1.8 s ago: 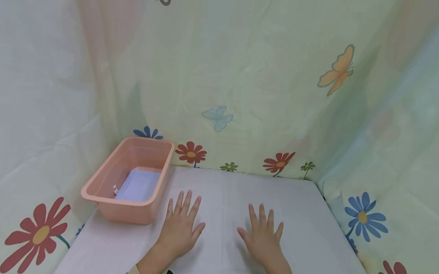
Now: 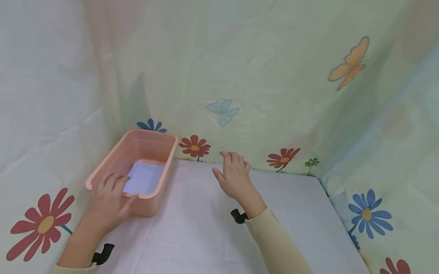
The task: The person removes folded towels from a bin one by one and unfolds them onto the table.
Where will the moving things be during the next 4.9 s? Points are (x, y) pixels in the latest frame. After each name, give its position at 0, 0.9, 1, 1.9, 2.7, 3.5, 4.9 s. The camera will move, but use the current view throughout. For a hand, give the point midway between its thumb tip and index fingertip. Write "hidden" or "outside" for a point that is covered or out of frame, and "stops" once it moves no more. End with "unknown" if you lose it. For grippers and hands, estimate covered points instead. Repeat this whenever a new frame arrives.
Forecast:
pink plastic bin: (134, 171) (134, 171) (135, 171) (143, 180) (150, 187) stops
left hand: (143, 188) (134, 197) (134, 197) (143, 212) (148, 224) stops
right hand: (227, 161) (200, 148) (198, 148) (176, 144) (162, 146) (158, 161) unknown

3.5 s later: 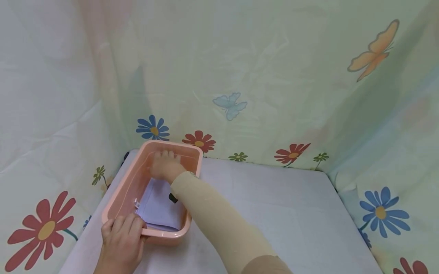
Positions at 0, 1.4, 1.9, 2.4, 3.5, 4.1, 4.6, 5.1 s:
light blue towel: (160, 205) (160, 205) hidden hidden (163, 172) (165, 161) (181, 143) (213, 151)

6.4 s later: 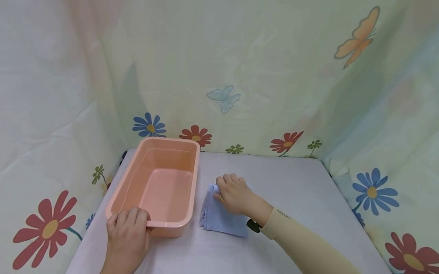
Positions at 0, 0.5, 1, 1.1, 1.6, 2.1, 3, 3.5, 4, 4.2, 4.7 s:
light blue towel: (225, 211) (223, 206) (222, 206) (222, 206) (222, 206) (222, 205) (224, 206) (227, 207) (234, 207) (237, 207) (247, 209)
left hand: (159, 226) (159, 225) (162, 225) (165, 225) (190, 222) (231, 233) (224, 240) (226, 237) stops
right hand: (228, 193) (220, 185) (218, 185) (218, 184) (218, 181) (217, 183) (231, 185) (253, 187) (273, 194) (280, 194) (288, 189)

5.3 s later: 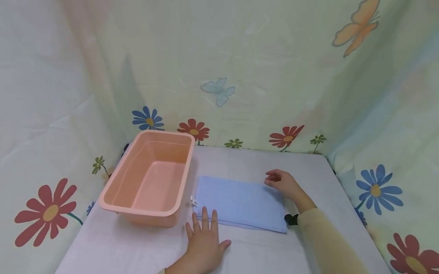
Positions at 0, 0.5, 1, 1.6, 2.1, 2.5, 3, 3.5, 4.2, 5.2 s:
light blue towel: (241, 204) (241, 204) (240, 203) (240, 203) (239, 203) (240, 203) (237, 204) (234, 205) (230, 206) (226, 207)
left hand: (233, 225) (236, 225) (234, 221) (237, 223) (232, 210) unknown
right hand: (275, 178) (271, 185) (272, 186) (274, 187) (277, 192) (277, 197) (276, 204) (272, 212) (261, 224) (256, 196)

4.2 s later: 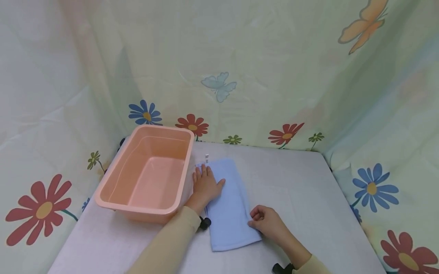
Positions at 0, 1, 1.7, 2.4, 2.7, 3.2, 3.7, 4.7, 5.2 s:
left hand: (225, 172) (225, 188) (221, 209) (218, 217) (219, 219) (220, 220) (224, 219) (230, 224) (229, 222)
right hand: (260, 221) (255, 193) (212, 166) (209, 165) (212, 165) (216, 163) (226, 161) (253, 169) (268, 171)

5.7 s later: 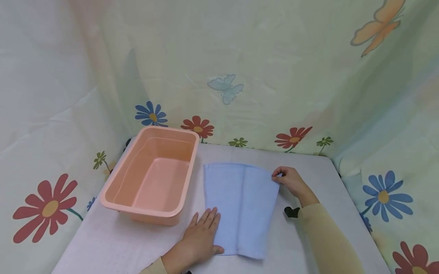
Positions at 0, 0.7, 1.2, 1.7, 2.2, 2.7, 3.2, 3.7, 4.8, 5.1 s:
left hand: (232, 232) (223, 228) (217, 224) (225, 224) unknown
right hand: (282, 177) (286, 176) (289, 172) (284, 173) (275, 201) (270, 219) (275, 229) (268, 213) (254, 191) (259, 186)

